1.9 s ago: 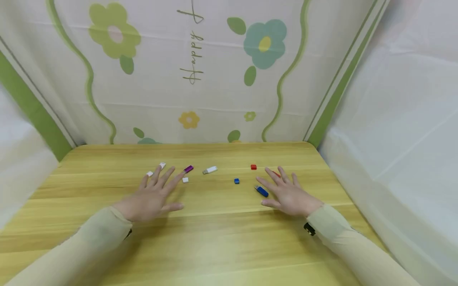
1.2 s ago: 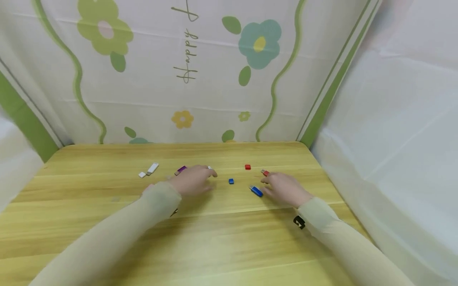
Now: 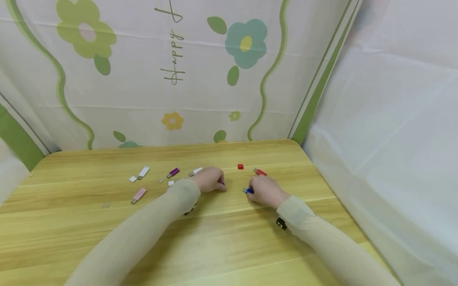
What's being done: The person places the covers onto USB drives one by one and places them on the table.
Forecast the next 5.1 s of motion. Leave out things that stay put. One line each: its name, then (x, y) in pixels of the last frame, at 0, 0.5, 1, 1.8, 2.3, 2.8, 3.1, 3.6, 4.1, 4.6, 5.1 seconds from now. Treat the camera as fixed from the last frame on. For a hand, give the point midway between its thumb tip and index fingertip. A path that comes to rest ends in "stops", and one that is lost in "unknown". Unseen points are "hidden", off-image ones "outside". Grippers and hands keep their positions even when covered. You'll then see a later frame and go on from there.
blue USB drive: (250, 191) (251, 196) (234, 199) (217, 208) (207, 216) (202, 220) (199, 221) (197, 222) stops
blue USB cap: (212, 190) (202, 197) (178, 205) (175, 215) (175, 222) (176, 222) (178, 222) (179, 223) (180, 223) stops
left hand: (224, 190) (203, 205) (180, 213) (179, 221) (179, 229) (181, 229) (182, 228) (183, 228) (184, 229) stops
right hand: (250, 196) (249, 201) (231, 202) (212, 214) (203, 221) (198, 224) (196, 226) (194, 227) (193, 228) stops

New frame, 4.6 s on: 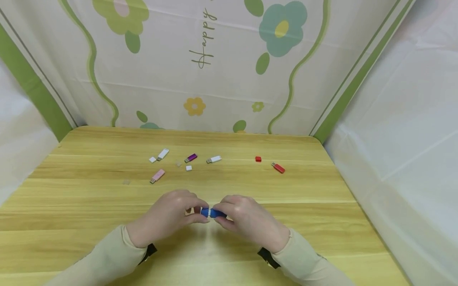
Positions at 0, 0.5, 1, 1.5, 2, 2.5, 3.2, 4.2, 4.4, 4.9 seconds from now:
blue USB drive: (217, 213) (217, 213) (216, 212) (214, 212) (214, 210) (216, 213) (220, 192) (217, 185) stops
blue USB cap: (205, 212) (207, 212) (208, 211) (207, 210) (208, 208) (209, 214) (214, 193) (214, 185) stops
left hand: (207, 219) (209, 219) (211, 217) (211, 217) (212, 215) (211, 220) (212, 199) (209, 187) stops
right hand: (212, 218) (212, 219) (212, 217) (212, 216) (212, 215) (213, 219) (217, 199) (218, 189) stops

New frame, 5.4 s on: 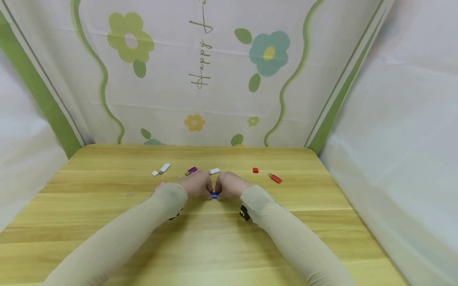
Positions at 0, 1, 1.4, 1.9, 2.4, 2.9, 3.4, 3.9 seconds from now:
red USB drive: (276, 179) (276, 179) (276, 178) (274, 177) (275, 179) (275, 182) (263, 191) (250, 204)
red USB cap: (255, 170) (255, 170) (255, 170) (256, 170) (252, 168) (240, 172) (210, 189) (197, 207)
left hand: (212, 198) (249, 171) (260, 167) (257, 172) (252, 171) (242, 177) (211, 197) (196, 213)
right hand: (217, 199) (276, 177) (280, 178) (276, 179) (281, 181) (277, 187) (264, 197) (248, 207)

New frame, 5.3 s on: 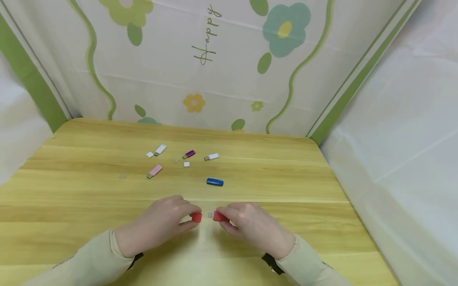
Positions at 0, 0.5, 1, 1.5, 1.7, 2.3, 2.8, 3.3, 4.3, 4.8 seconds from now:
red USB drive: (220, 217) (214, 222) (212, 222) (210, 221) (210, 221) (209, 220) (208, 220) (208, 218) (217, 202) (216, 193)
red USB cap: (196, 217) (198, 220) (199, 221) (200, 219) (200, 220) (200, 219) (200, 219) (202, 218) (209, 200) (209, 193)
left hand: (196, 225) (197, 229) (199, 228) (202, 226) (203, 226) (202, 227) (203, 227) (205, 226) (211, 207) (209, 199)
right hand: (218, 223) (212, 228) (210, 228) (208, 226) (208, 225) (206, 225) (206, 225) (207, 223) (213, 207) (212, 201)

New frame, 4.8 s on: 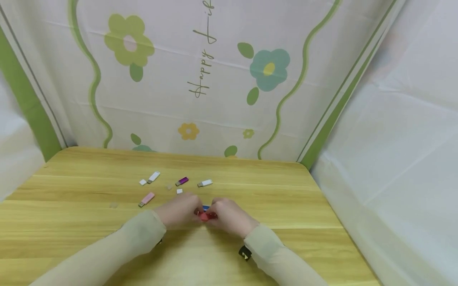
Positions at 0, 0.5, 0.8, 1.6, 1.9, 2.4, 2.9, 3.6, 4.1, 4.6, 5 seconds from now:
white USB drive: (206, 183) (206, 183) (206, 183) (206, 183) (206, 183) (206, 183) (206, 183) (205, 180) (208, 181) (225, 188) (236, 216)
white USB cap: (180, 191) (180, 191) (180, 191) (180, 191) (180, 191) (180, 191) (180, 191) hidden hidden (177, 203) (165, 238)
left hand: (201, 222) (197, 222) (200, 224) (196, 223) (189, 206) (170, 187) (171, 191) (182, 189) (182, 193) (177, 212) (163, 245)
right hand: (204, 223) (204, 225) (204, 224) (208, 223) (214, 206) (220, 192) (217, 187) (205, 181) (207, 185) (224, 193) (236, 221)

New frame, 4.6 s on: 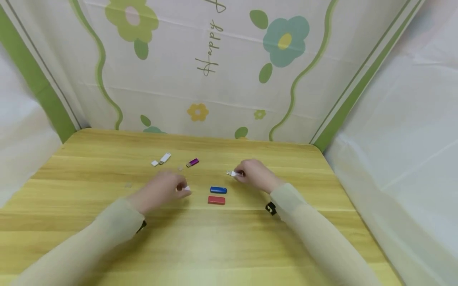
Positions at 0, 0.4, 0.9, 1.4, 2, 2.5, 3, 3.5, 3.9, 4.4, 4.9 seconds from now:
white USB drive: (235, 174) (247, 203) (252, 218) (250, 222) (243, 225) (233, 226) (224, 231) (217, 235) (215, 236) (212, 235) (211, 234)
white USB cap: (187, 188) (176, 224) (183, 234) (189, 234) (192, 233) (195, 232) (197, 232) (199, 234) stops
left hand: (187, 197) (174, 229) (183, 240) (189, 242) (194, 242) (196, 239) (199, 237) (201, 240) stops
right hand: (234, 178) (247, 207) (251, 222) (248, 225) (242, 230) (232, 231) (222, 236) (216, 239) (214, 240) (211, 240) (210, 238)

